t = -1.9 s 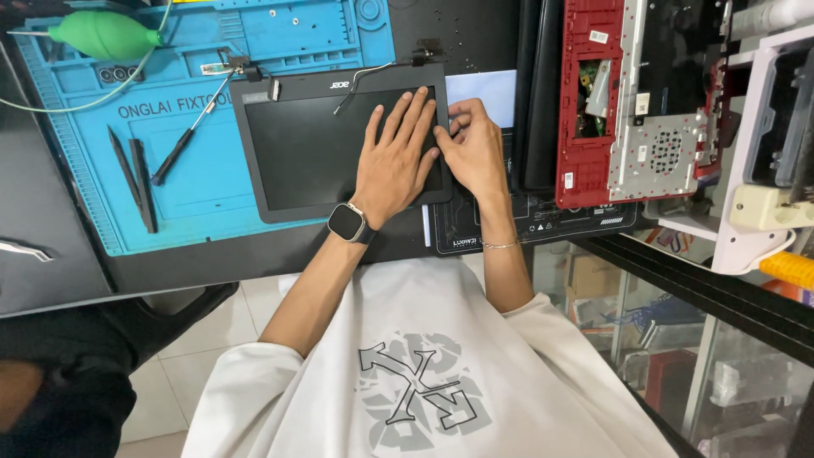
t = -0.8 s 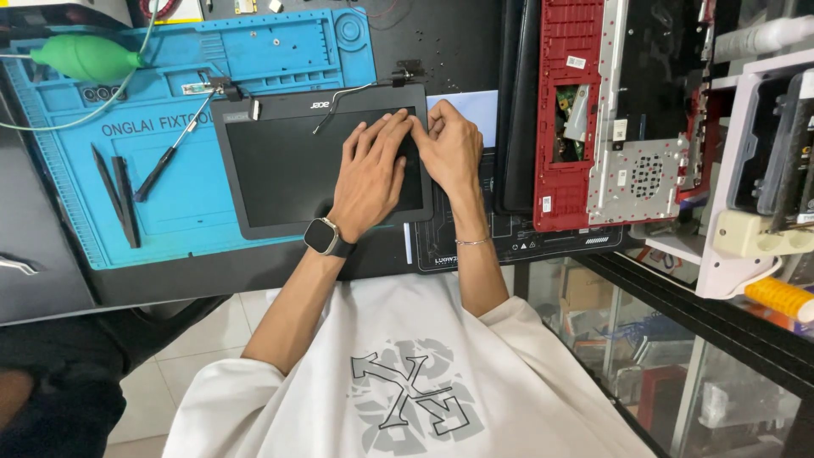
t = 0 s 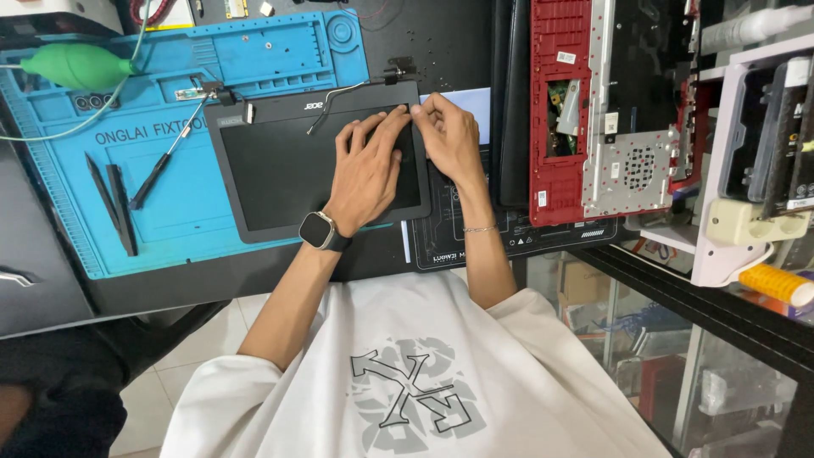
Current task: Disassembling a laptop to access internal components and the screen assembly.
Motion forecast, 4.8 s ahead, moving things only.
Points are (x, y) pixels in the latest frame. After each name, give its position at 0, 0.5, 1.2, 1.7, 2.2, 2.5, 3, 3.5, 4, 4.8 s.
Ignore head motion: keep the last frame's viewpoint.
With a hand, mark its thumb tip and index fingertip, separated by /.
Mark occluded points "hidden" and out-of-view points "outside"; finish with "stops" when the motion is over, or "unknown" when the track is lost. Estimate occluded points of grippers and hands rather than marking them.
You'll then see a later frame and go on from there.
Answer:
left hand: (394, 156)/(404, 113) (402, 154)/(406, 111) (407, 154)/(405, 104) (390, 138)/(395, 96) (389, 140)/(391, 95) (391, 142)/(391, 96) (387, 141)/(388, 98) (359, 238)/(343, 217) (291, 245)/(278, 228) (230, 198)/(200, 200)
right hand: (414, 106)/(422, 123) (417, 101)/(423, 119) (418, 102)/(421, 118) (423, 105)/(429, 117) (417, 134)/(426, 142) (408, 150)/(428, 140) (408, 152)/(422, 146) (419, 149)/(418, 139) (426, 151)/(420, 141) (442, 148)/(424, 159)

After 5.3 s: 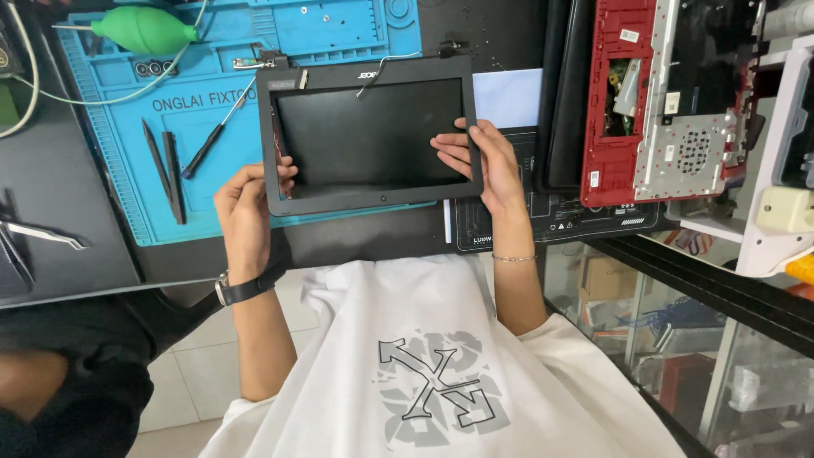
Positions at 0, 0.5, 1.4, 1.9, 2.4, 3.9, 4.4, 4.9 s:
black Acer screen bezel: (369, 136) (361, 135) (362, 131) (362, 130) (361, 129) (372, 129) (316, 127) (456, 78)
left hand: (263, 174)/(280, 172) (261, 156)/(271, 158) (246, 144)/(225, 139) (417, 93)/(420, 58) (420, 76)/(419, 52) (338, 99)/(332, 58) (231, 136)/(195, 116) (355, 135)/(351, 151)
right hand: (477, 125)/(460, 123) (470, 126)/(455, 121) (470, 124)/(455, 121) (469, 125)/(452, 120) (469, 121)/(450, 118) (473, 118)/(453, 101) (462, 149)/(447, 134) (660, 161)/(661, 95)

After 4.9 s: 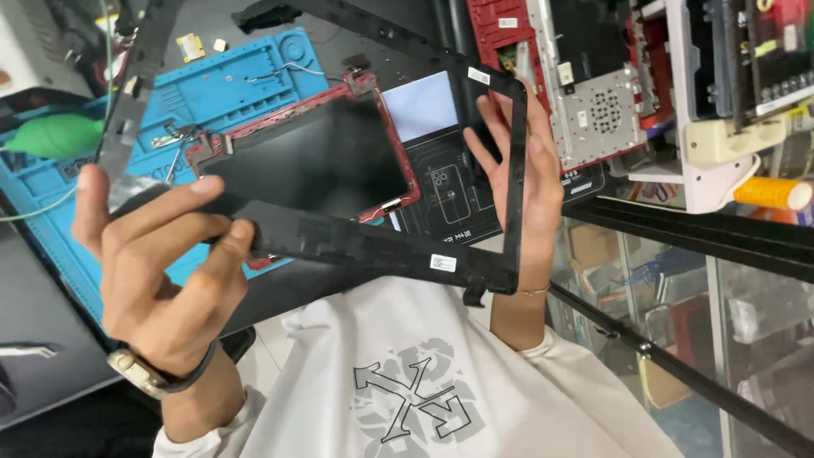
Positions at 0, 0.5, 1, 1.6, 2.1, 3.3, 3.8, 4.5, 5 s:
black Acer screen bezel: (324, 137) (523, 51) (543, 45) stops
red laptop lid with LCD panel: (305, 169) (305, 169) (305, 169) (273, 189) (286, 190) (292, 190) (293, 198) (297, 199) (304, 197)
left hand: (240, 223)/(237, 240) (429, 51)/(439, 34) (395, 50)/(410, 23) (199, 226)/(175, 205) (214, 213)/(175, 186) (223, 189)/(195, 158) (239, 219)/(202, 189) (285, 224)/(251, 188) (266, 228)/(224, 198)
right hand: (540, 143)/(523, 83) (606, 145)/(624, 125) (616, 135)/(653, 128) (334, 164)/(341, 115) (335, 152)/(335, 115) (284, 197)/(258, 158) (312, 204)/(299, 156) (301, 225)/(277, 185) (308, 210)/(288, 166)

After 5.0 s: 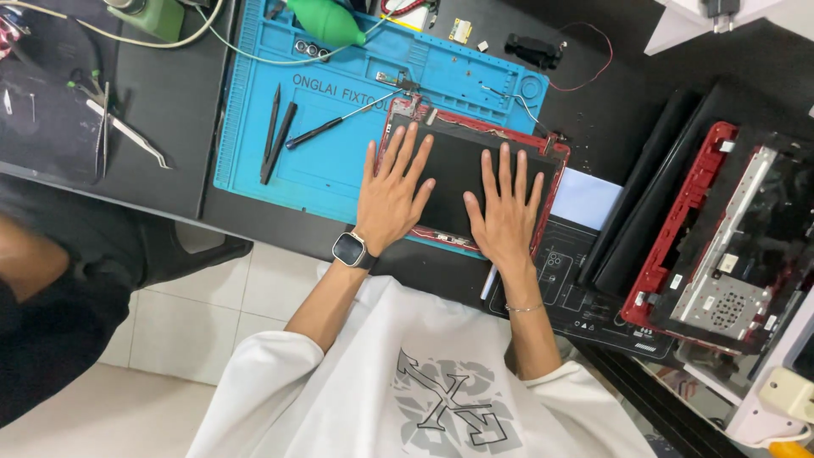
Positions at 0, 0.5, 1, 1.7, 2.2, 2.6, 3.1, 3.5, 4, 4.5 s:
red laptop lid with LCD panel: (468, 182) (474, 184) (466, 182) (455, 186) (452, 189) (455, 192) (460, 191) (459, 189) (463, 190) (469, 190)
black-handled screwdriver: (338, 121) (338, 121) (338, 121) (338, 121) (356, 111) (335, 126) (324, 140) stops
left hand: (431, 182)/(428, 136) (414, 174)/(401, 134) (389, 143)/(382, 121) (376, 138)/(369, 122) (353, 112)/(345, 111) (332, 129)/(323, 130) (377, 141)/(373, 129) (415, 166)/(413, 146) stops
right hand: (467, 194)/(486, 152) (528, 204)/(566, 176) (541, 201)/(567, 176) (538, 195)/(560, 173) (553, 156)/(567, 146) (557, 159)/(571, 152) (558, 158)/(571, 156) (554, 161)/(567, 155) (557, 163)/(564, 163) (560, 174)/(564, 167)

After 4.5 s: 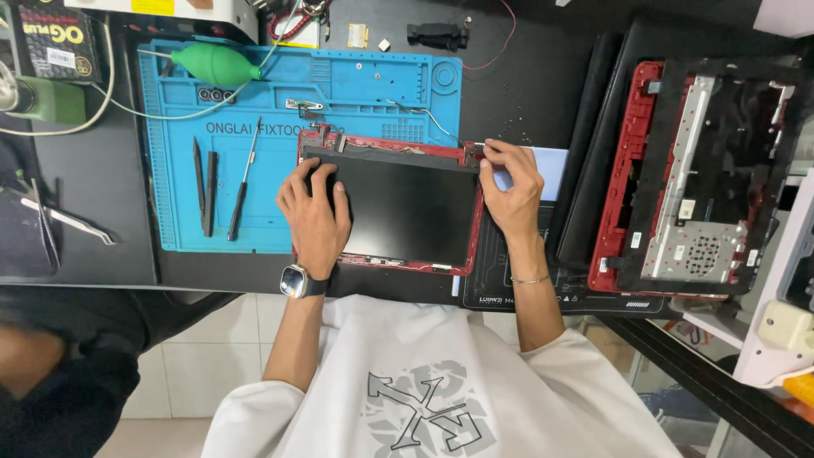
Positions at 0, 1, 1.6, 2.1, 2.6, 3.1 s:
right hand: (486, 160)/(487, 153) (474, 163)/(488, 152) (470, 158)/(489, 149) (475, 161)/(495, 144) (469, 150)/(467, 133) (474, 144)/(471, 132)

